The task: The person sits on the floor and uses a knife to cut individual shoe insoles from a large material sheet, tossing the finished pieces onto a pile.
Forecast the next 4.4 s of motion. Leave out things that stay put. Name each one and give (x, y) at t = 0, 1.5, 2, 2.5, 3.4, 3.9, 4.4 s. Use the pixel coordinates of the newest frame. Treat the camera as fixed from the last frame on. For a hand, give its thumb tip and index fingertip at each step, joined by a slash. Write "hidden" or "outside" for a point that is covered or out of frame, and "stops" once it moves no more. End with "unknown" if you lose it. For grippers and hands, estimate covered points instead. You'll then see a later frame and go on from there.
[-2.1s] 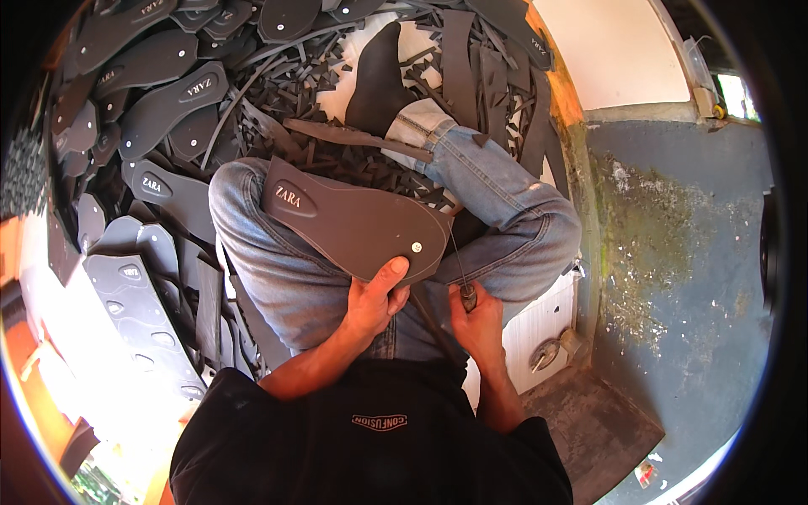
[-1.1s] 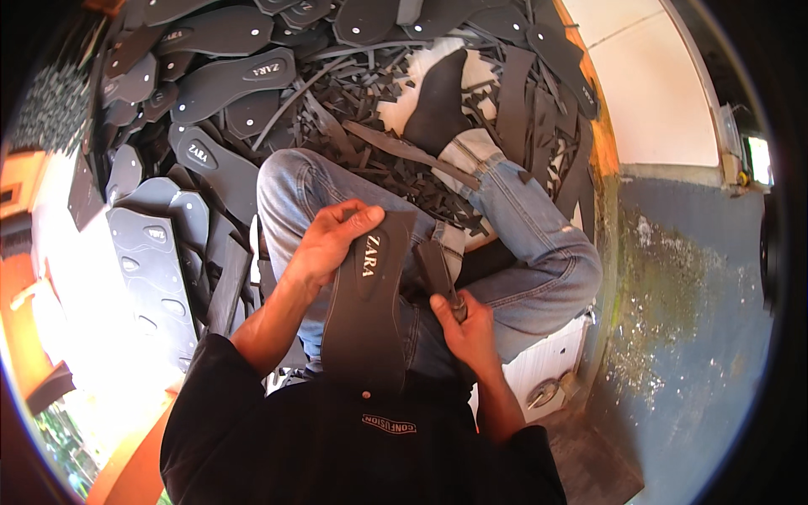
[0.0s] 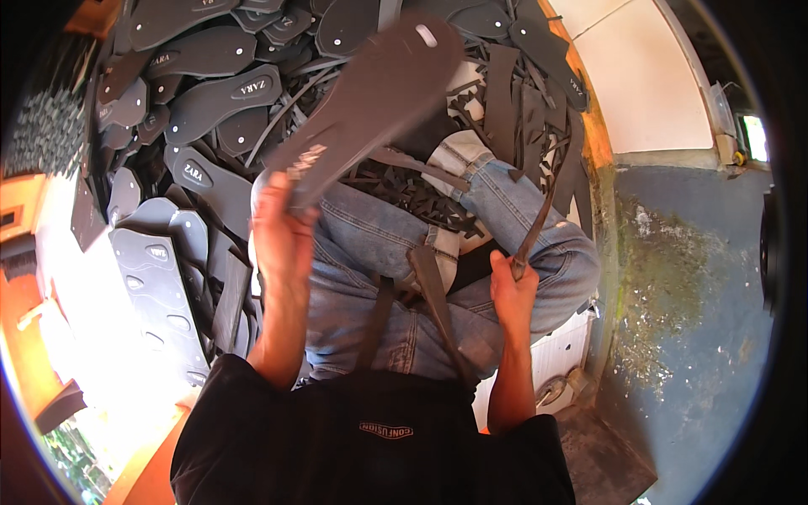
black ZARA insole: (366, 107) outside hidden hidden hidden hidden hidden
narrow cutting knife: (524, 252) (462, 248) (464, 250) (461, 242) (455, 253) (467, 286) (510, 277)
left hand: (285, 181)/(295, 181) (279, 54)/(281, 55) (307, 142)/(301, 132) (354, 136)/(349, 124) (271, 316)/(255, 308) (263, 301)/(261, 300) (261, 305)/(249, 299)
right hand: (491, 255)/(493, 276) (452, 256)/(460, 264) (447, 253)/(454, 260) (445, 247)/(453, 252) (437, 261)/(444, 265) (444, 287)/(445, 295) (486, 286)/(479, 289)

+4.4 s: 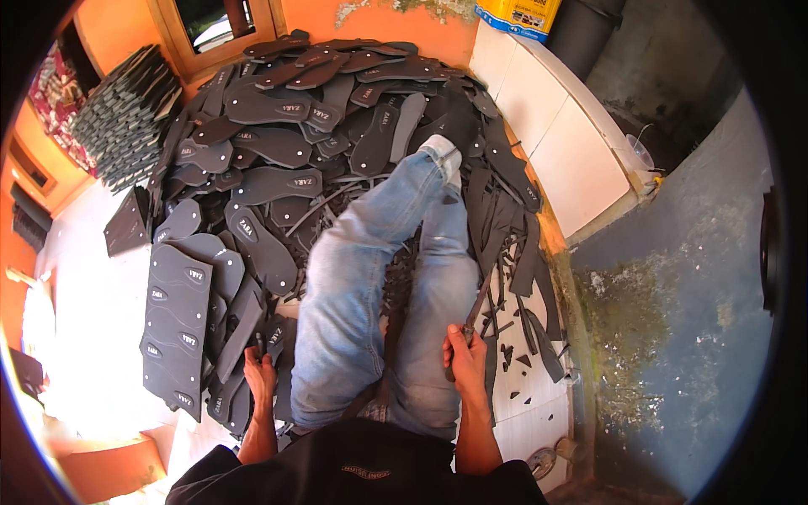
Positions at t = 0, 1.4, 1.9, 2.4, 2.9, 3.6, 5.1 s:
narrow cutting knife: (472, 321) (428, 245) (420, 247) (438, 252) (435, 244) (435, 254) (477, 263)
broad knife with dark handle: (260, 343) (433, 245) (415, 252) (402, 247) (390, 235) (363, 247) (315, 261)
left hand: (265, 355)/(255, 348) (386, 248)/(389, 262) (382, 255)/(384, 264) (386, 260)/(388, 267) (375, 257)/(377, 259) (364, 261)/(359, 252) (312, 268)/(304, 263)
right hand: (453, 327)/(449, 334) (443, 252)/(442, 262) (434, 258)/(435, 265) (440, 262)/(440, 266) (438, 261)/(437, 269) (430, 264)/(422, 274) (476, 274)/(463, 284)

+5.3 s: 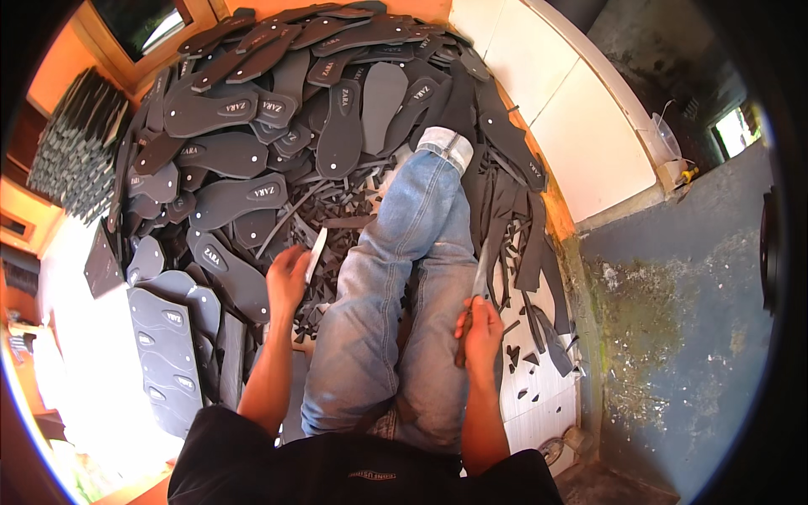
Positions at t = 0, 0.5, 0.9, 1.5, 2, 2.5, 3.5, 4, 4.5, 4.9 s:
narrow cutting knife: (478, 288) (450, 286) (460, 286) (460, 285) (456, 283) (456, 277) (468, 314) (507, 340) (522, 350) (568, 332)
large black sheet with insole outlines: (164, 361) (164, 361) (164, 361) (164, 361) (164, 361) (164, 361) (172, 349) stops
left hand: (307, 256)/(301, 250) (429, 159)/(414, 150) (434, 161)/(432, 154) (408, 149)/(401, 142) (392, 161)/(391, 156) (375, 173)/(364, 184) (190, 418)/(198, 421) (198, 422)/(205, 413) stops
right hand: (480, 299)/(464, 304) (453, 303)/(446, 309) (461, 302)/(451, 307) (462, 301)/(452, 306) (458, 299)/(449, 305) (458, 291)/(448, 302) (467, 322)/(472, 314) (510, 335)/(509, 331) (529, 336)/(523, 336) (583, 305)/(577, 303)

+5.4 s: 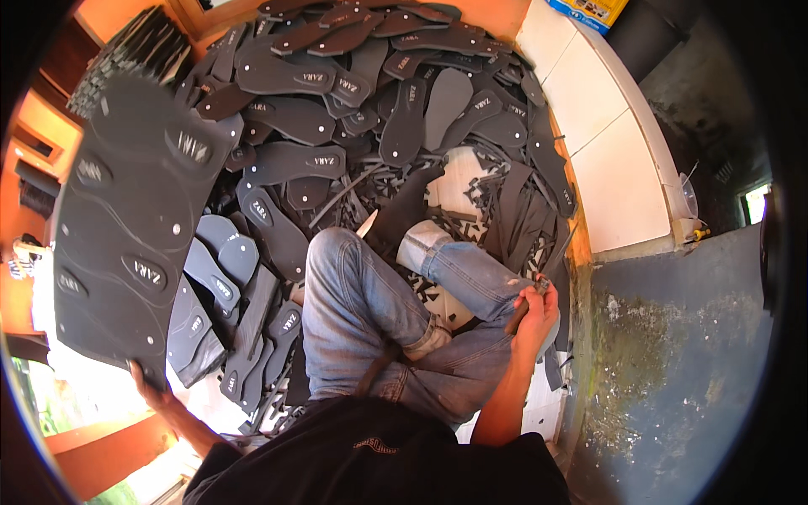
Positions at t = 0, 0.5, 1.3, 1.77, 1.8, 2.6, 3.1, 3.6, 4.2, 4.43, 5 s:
narrow cutting knife: (542, 280) (563, 313) (473, 346) (476, 354) (475, 353) (666, 449) (496, 358) (444, 376) (442, 374) (441, 372) (437, 368)
large black sheet with insole outlines: (133, 221) (426, 222) (458, 261) (449, 268) (450, 267) (453, 266) (450, 268) (446, 270) (444, 270) stops
left hand: (131, 363)/(132, 346) (370, 260)/(370, 255) (402, 301)/(406, 310) (398, 300)/(404, 312) (397, 301)/(403, 312) (401, 299)/(408, 306) (368, 312)/(382, 321) (400, 306)/(404, 311) (404, 310)/(404, 318) (404, 310)/(404, 320) (404, 314)/(402, 329)
right hand: (535, 285)/(537, 278) (537, 315)/(541, 307) (451, 369)/(456, 366) (448, 374)/(462, 366) (446, 376)/(459, 366) (656, 424)/(659, 415) (473, 371)/(475, 372) (433, 393)/(436, 386) (437, 393)/(436, 387) (437, 392)/(436, 387) (435, 381)/(432, 382)

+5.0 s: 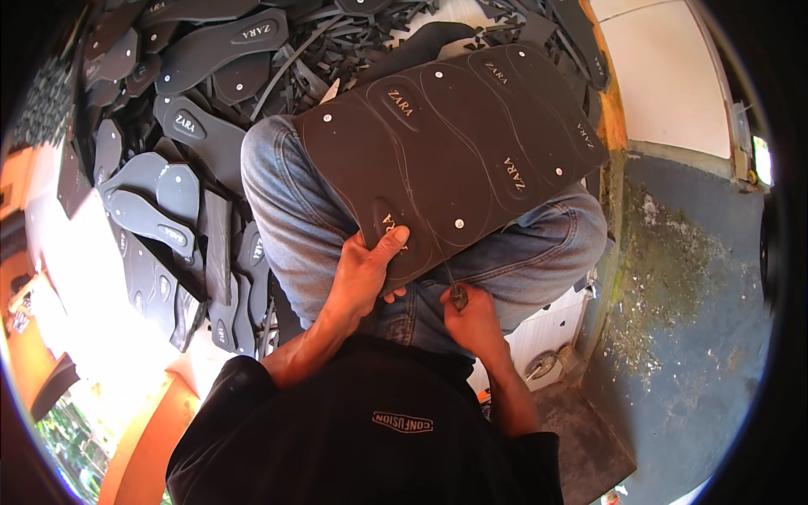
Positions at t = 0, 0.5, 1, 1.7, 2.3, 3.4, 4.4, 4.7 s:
narrow cutting knife: (452, 280) (441, 261) hidden hidden hidden (455, 266) (545, 143) (564, 202)
large black sheet with insole outlines: (451, 154) (440, 149) (437, 141) (430, 141) (447, 127) (477, 100) stops
black ZARA insole: hidden hidden hidden hidden (348, 180) (380, 284) (419, 259) (420, 153)
left hand: (404, 225)/(403, 242) (401, 222)/(404, 241) (412, 209)/(417, 231) (389, 213)/(397, 238) (376, 218)/(384, 244) (381, 205)/(381, 210) (398, 140)/(430, 164) (455, 202)/(458, 176)
right hand: (451, 298)/(448, 299) (432, 269)/(435, 269) (406, 232)/(414, 209) (399, 193)/(415, 175) (381, 124)/(397, 122) (446, 270)/(467, 291) (497, 177)/(487, 190) (493, 212)/(489, 221)

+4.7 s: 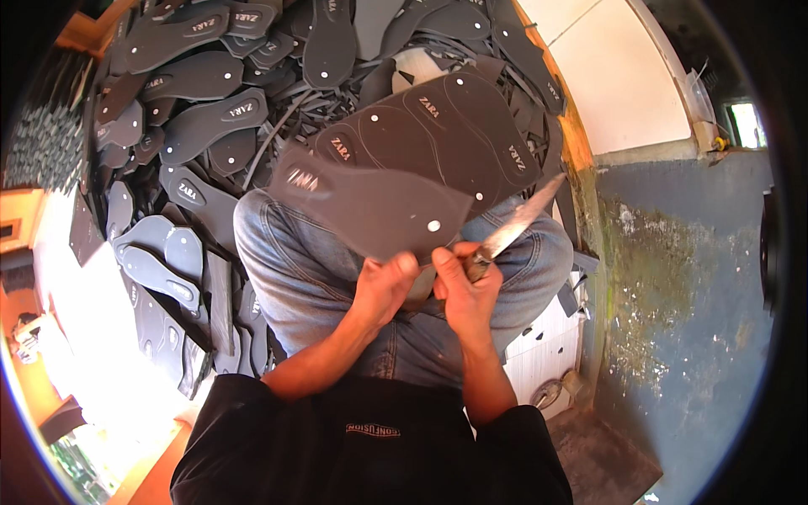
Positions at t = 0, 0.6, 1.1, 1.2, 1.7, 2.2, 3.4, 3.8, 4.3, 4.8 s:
narrow cutting knife: (511, 230) (476, 324) (463, 249) (436, 262) (431, 311) (423, 274) (476, 284) (466, 284) (461, 256) (482, 313)
black ZARA insole: (375, 208) (388, 259) (361, 280) (355, 284) (346, 327) (360, 335) (381, 226) (370, 233) (366, 248) (372, 269)
left hand: (409, 247)/(412, 224) (411, 286)/(416, 275) (380, 327)/(384, 310) (375, 330)/(379, 313) (347, 240)/(359, 252) (378, 263)/(388, 266) (429, 218)/(443, 238) (425, 233)/(432, 245) (422, 264)/(428, 268) (419, 304)/(427, 304)
right hand: (444, 251)/(445, 260) (465, 326)/(476, 343) (432, 289)/(433, 300) (412, 306)/(414, 312) (413, 311)/(435, 327) (411, 277)/(424, 283) (467, 296)/(476, 316) (459, 294)/(466, 312) (450, 255)/(459, 268) (467, 326)/(476, 340)

